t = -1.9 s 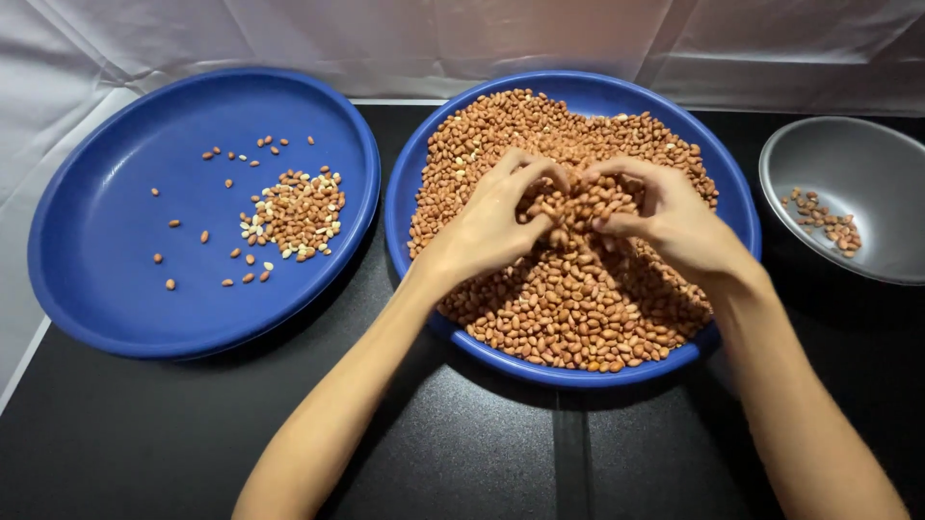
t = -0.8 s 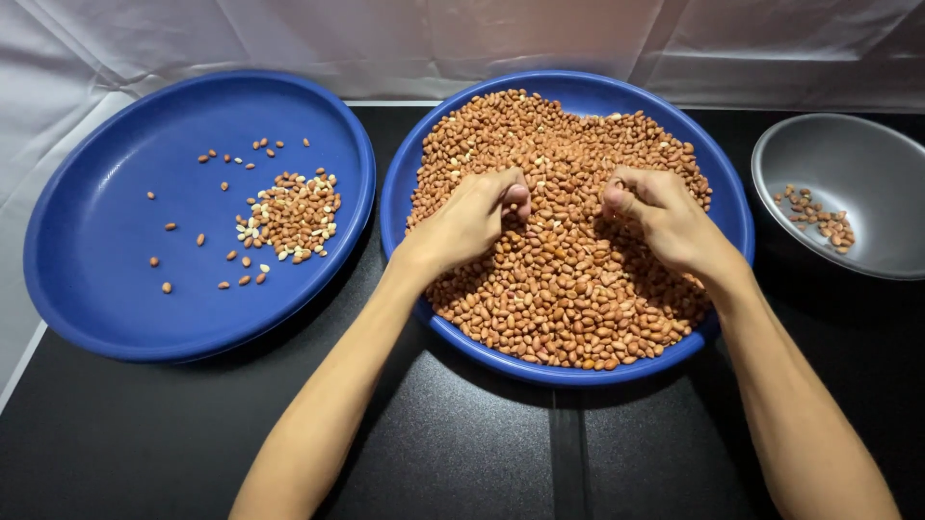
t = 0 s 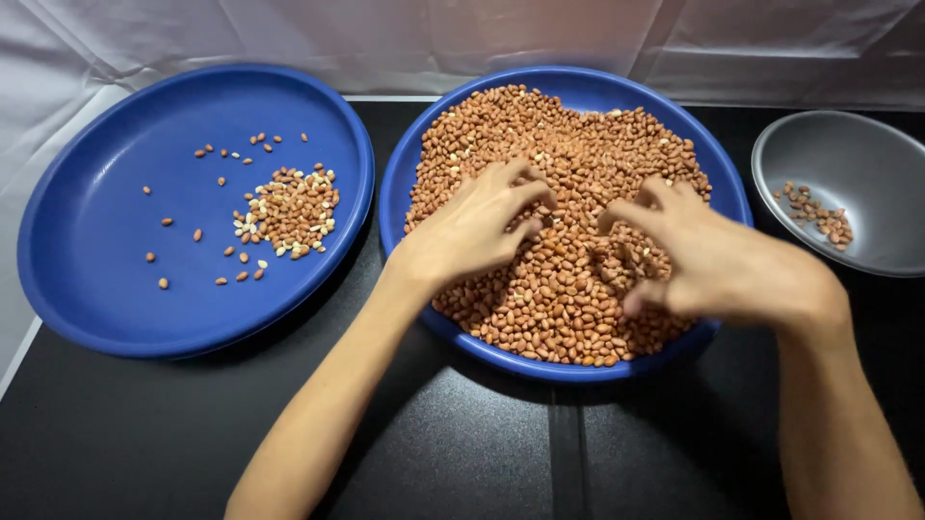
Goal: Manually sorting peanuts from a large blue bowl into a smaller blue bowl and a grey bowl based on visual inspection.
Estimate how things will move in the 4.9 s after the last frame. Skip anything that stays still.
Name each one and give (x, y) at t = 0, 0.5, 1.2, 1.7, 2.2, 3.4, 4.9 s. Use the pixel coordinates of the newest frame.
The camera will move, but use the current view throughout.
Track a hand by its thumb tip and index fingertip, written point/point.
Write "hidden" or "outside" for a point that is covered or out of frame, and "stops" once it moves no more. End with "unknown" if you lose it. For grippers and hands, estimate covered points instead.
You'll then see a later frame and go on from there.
left hand: (542, 226)/(550, 216) (523, 264)/(541, 235) (520, 236)/(531, 229) (534, 263)/(556, 225) (520, 239)/(538, 217) (524, 247)/(534, 238) (575, 210)/(580, 191)
right hand: (621, 320)/(604, 216) (609, 284)/(532, 275) (652, 241)/(583, 231) (578, 277)/(577, 255) (586, 253)/(586, 250) (608, 241)/(584, 230) (577, 198)/(574, 193)

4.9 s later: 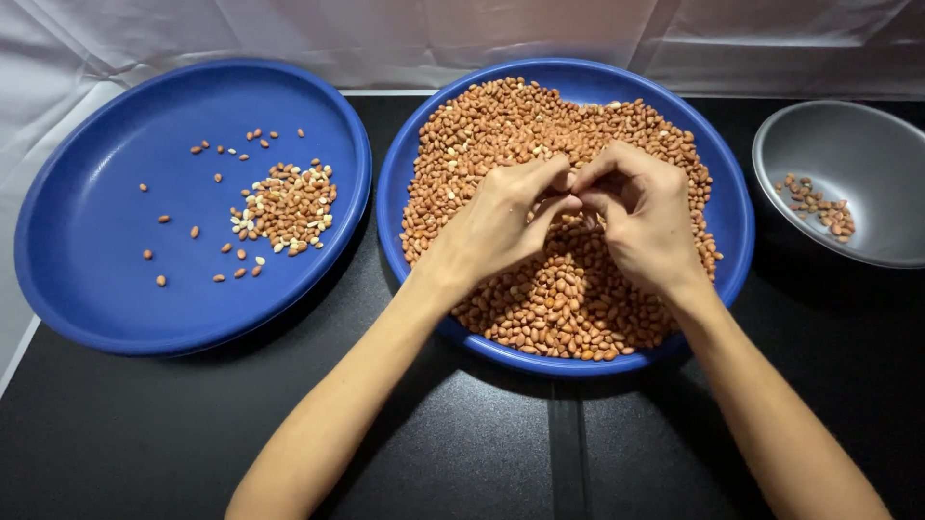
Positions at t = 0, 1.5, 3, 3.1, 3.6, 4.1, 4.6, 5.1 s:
left hand: (572, 202)/(577, 183) (533, 248)/(553, 187) (546, 226)/(557, 197) (546, 231)/(561, 203) (550, 229)/(561, 204) (541, 240)/(555, 222) (519, 223)/(543, 199) (539, 250)/(561, 238)
right hand: (574, 191)/(571, 185) (575, 234)/(564, 199) (569, 215)/(572, 214) (571, 226)/(574, 222) (582, 216)/(574, 222) (570, 240)/(570, 238) (607, 226)/(598, 224) (613, 244)/(597, 242)

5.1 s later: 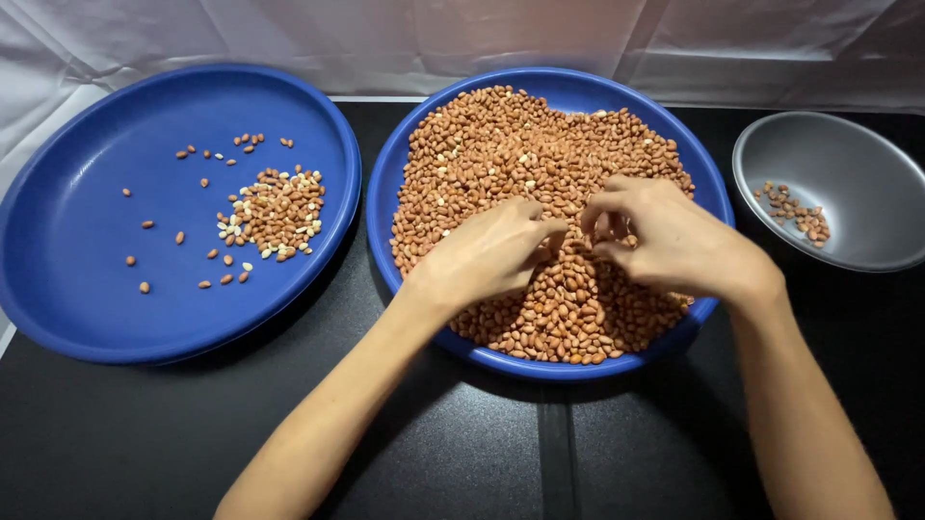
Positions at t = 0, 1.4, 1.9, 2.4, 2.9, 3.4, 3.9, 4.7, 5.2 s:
pale split peanut: hidden hidden (459, 180) (328, 186) stops
left hand: (529, 256)/(551, 244) (537, 265)/(547, 252) (456, 192)/(453, 188) (424, 207)/(426, 180) (518, 276)/(542, 236) (504, 252)/(542, 229) (500, 240)/(536, 188) (513, 236)/(535, 185) (491, 267)/(480, 264)
right hand: (602, 250)/(586, 247) (576, 265)/(567, 250) (570, 255)/(574, 250) (598, 235)/(568, 233) (549, 298)/(533, 287) (584, 248)/(572, 245) (551, 302)/(517, 297) (537, 295)/(523, 297) (531, 295)/(520, 294)

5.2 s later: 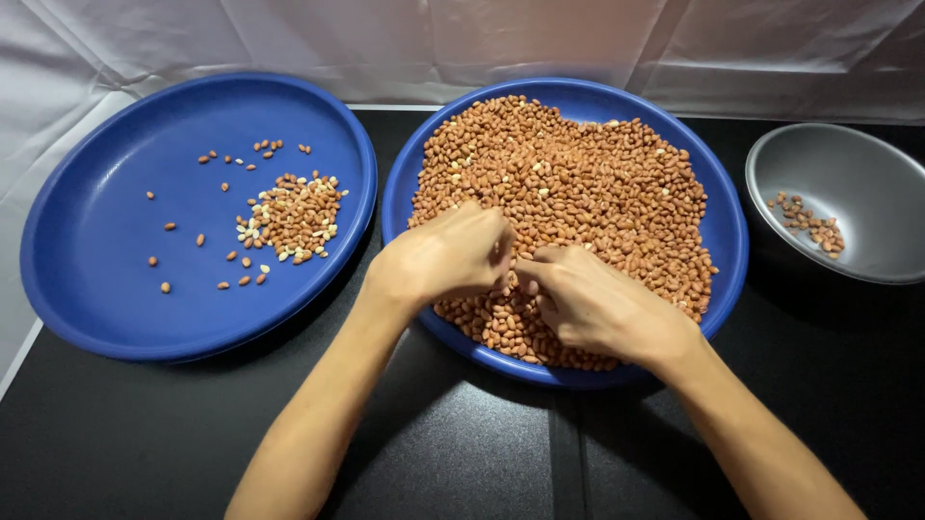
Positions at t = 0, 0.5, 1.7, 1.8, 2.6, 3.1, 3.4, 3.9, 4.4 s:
dark brown peanut: hidden hidden (564, 245) (560, 234) (614, 212) hidden hidden hidden hidden
left hand: (503, 273)/(492, 270) (490, 284)/(492, 283) (550, 247)/(552, 241) (546, 238)/(550, 239) (575, 226)/(567, 225) (645, 353)/(682, 332) (643, 346)/(674, 331) (536, 237)/(553, 221) (533, 281)/(564, 244)
right hand: (543, 301)/(532, 299) (563, 315)/(544, 299) (565, 257)/(562, 241) (563, 244)/(558, 225) (616, 222)/(609, 205) (880, 184)/(847, 156) (791, 171)/(776, 152) (631, 223)/(618, 196) (587, 278)/(561, 264)

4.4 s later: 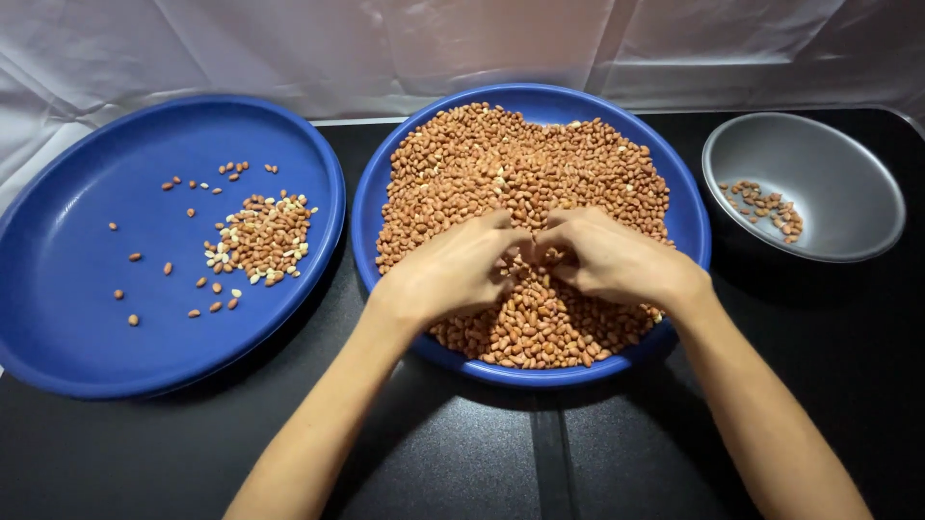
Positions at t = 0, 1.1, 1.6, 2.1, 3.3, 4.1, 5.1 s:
left hand: (504, 286)/(532, 247) (466, 244)/(483, 220) (506, 274)/(502, 260) (494, 269)/(503, 244) (464, 270)/(472, 265) (464, 283)/(481, 288) (520, 282)/(511, 289)
right hand: (558, 279)/(532, 266) (586, 248)/(558, 231) (521, 272)/(514, 262) (565, 262)/(555, 262) (564, 253)/(529, 240) (565, 287)/(534, 288) (557, 256)/(516, 258)

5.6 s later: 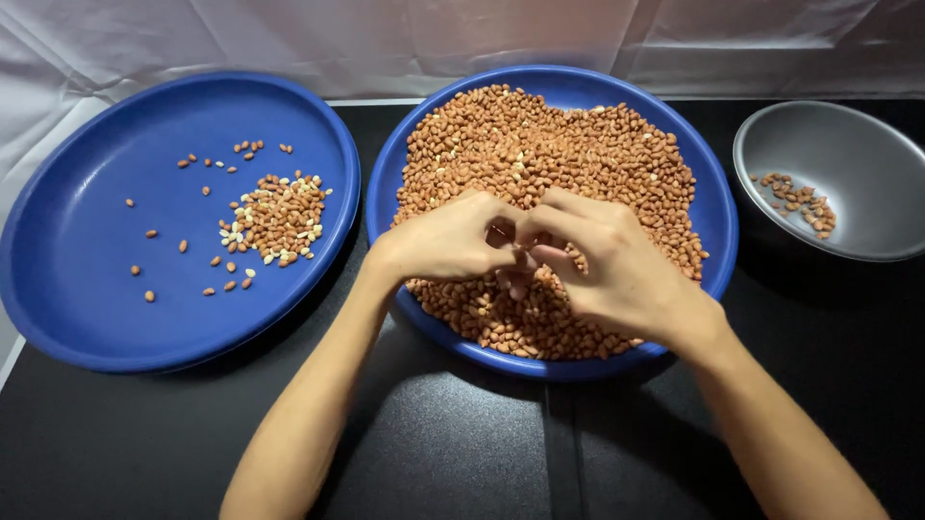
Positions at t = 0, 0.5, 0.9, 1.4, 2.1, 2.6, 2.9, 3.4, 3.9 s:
left hand: (540, 263)/(523, 271) (520, 273)/(510, 265) (524, 296)/(545, 305) (519, 305)/(536, 289) (486, 262)/(488, 251) (498, 267)/(503, 253) (501, 272)/(519, 260) (528, 285)/(543, 266) (533, 297)/(552, 277)
right hand: (530, 253)/(514, 249) (576, 221)/(573, 222) (649, 270)/(642, 279) (612, 311)/(624, 297) (560, 244)/(550, 241) (553, 262)/(533, 255) (551, 263)/(535, 249) (573, 235)/(578, 239) (561, 242)/(568, 249)

